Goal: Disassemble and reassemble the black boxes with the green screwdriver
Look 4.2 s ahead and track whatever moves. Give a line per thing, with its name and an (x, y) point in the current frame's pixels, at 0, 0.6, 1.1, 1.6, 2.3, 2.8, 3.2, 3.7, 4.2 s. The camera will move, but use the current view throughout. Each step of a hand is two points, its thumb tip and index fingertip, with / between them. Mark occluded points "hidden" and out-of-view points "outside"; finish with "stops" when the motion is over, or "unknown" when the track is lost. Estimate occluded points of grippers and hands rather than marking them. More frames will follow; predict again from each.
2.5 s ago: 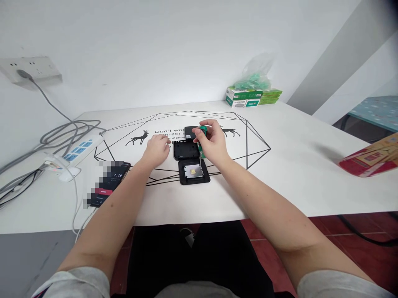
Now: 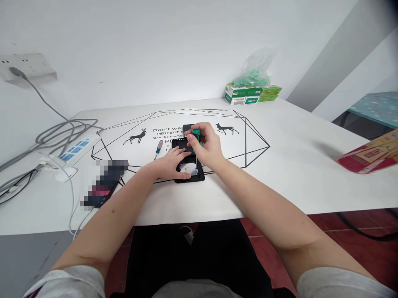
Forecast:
right hand: (189, 136)/(191, 130) (184, 140)/(193, 132) (187, 137)/(197, 134) (199, 132)/(194, 134) (200, 129)/(193, 131) (197, 134)/(195, 134) (200, 131)/(194, 132) (197, 132)/(194, 131) (196, 130)/(191, 131)

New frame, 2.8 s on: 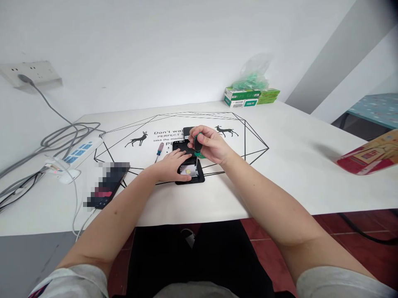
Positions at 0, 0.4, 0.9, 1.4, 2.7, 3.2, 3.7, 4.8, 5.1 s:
green and black screwdriver: (198, 148) (198, 148) (196, 148) (197, 148) (196, 147) (196, 147) (196, 147) (197, 137) (214, 136)
left hand: (191, 179)/(191, 155) (191, 180)/(191, 155) (191, 179)/(191, 155) (191, 179)/(192, 155) (190, 178)/(192, 155) (190, 178)/(191, 155) (191, 179)/(191, 155) (185, 157)/(184, 162) (176, 147)/(174, 153)
right hand: (197, 136)/(195, 136) (199, 133)/(194, 135) (197, 134)/(194, 133) (196, 133)/(191, 133) (194, 132)/(193, 132) (195, 133)/(193, 131) (194, 134)/(193, 130) (201, 123)/(207, 118) (210, 121)/(212, 119)

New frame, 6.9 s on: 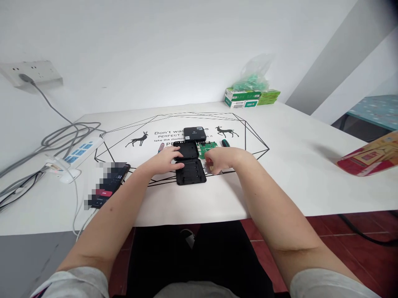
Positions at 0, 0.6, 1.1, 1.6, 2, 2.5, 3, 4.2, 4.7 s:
green circuit board: (207, 148) (204, 150) (202, 136) (184, 149) (182, 150) (182, 150) (187, 150) stops
left hand: (183, 165)/(182, 159) (184, 166)/(184, 162) (183, 161)/(183, 156) (181, 158)/(178, 151) (181, 159)/(179, 153) (181, 159)/(180, 152) (181, 159)/(179, 152) (178, 157)/(180, 157) (183, 175)/(183, 152)
right hand: (218, 174)/(212, 168) (215, 159)/(212, 160) (212, 136)/(211, 136) (193, 151)/(189, 152) (189, 153)/(186, 154) (188, 153)/(183, 153) (186, 157)/(196, 153) (195, 158)/(198, 160) (214, 181)/(213, 167)

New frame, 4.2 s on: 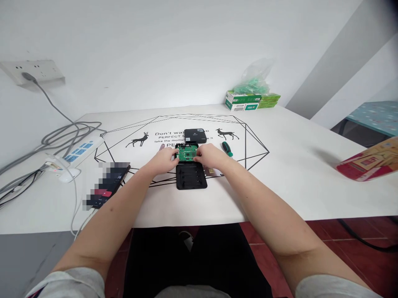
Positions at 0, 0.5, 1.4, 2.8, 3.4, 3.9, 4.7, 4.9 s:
green and black screwdriver: (229, 152) (229, 152) (229, 152) (227, 150) (199, 135) (203, 132) (200, 133) (199, 134)
silver metal plate with yellow pad: (211, 172) (211, 171) (190, 172) (191, 176) stops
left hand: (178, 159)/(180, 158) (183, 176)/(183, 153) (181, 180)/(183, 154) (167, 152)/(170, 156) (181, 151)/(182, 155) (188, 154)/(185, 158) (188, 159)/(185, 163) (187, 161)/(184, 165)
right hand: (195, 159)/(198, 162) (214, 183)/(213, 169) (194, 181)/(193, 173) (221, 149)/(226, 146) (200, 130)/(205, 119) (206, 126)/(213, 113) (202, 129)/(207, 113) (199, 131)/(202, 114)

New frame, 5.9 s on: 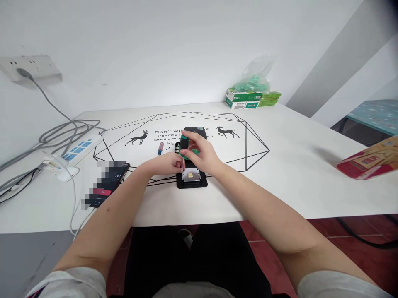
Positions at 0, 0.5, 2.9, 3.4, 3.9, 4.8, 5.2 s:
left hand: (181, 172)/(179, 173) (182, 172)/(179, 172) (180, 176)/(183, 151) (181, 176)/(183, 151) (181, 176)/(184, 152) (180, 166)/(182, 148) (166, 151)/(170, 147)
right hand: (182, 151)/(178, 133) (185, 148)/(177, 133) (188, 142)/(182, 134) (190, 139)/(187, 134) (186, 145)/(185, 134) (187, 143)/(189, 135) (188, 143)/(188, 136)

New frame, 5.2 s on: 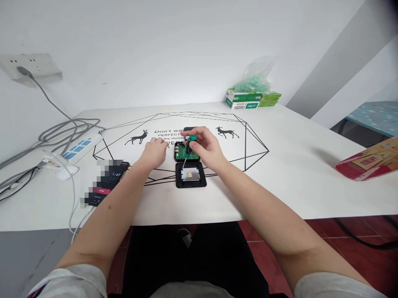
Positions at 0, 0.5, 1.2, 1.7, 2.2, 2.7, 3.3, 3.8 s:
green and black screwdriver: (189, 147) (188, 146) (187, 146) (185, 148) (201, 132) (200, 132) (200, 133) (191, 142)
left hand: (166, 150)/(170, 147) (163, 149)/(166, 150) (167, 144)/(167, 147) (172, 147)/(173, 149) (179, 152)/(184, 145) (181, 155)/(187, 152) (181, 155)/(186, 155) (184, 171)/(188, 169)
right hand: (188, 143)/(188, 136) (182, 145)/(184, 133) (183, 146)/(184, 135) (180, 151)/(180, 136) (199, 131)/(209, 113) (199, 132)/(209, 114) (198, 132)/(207, 116) (190, 145)/(189, 125)

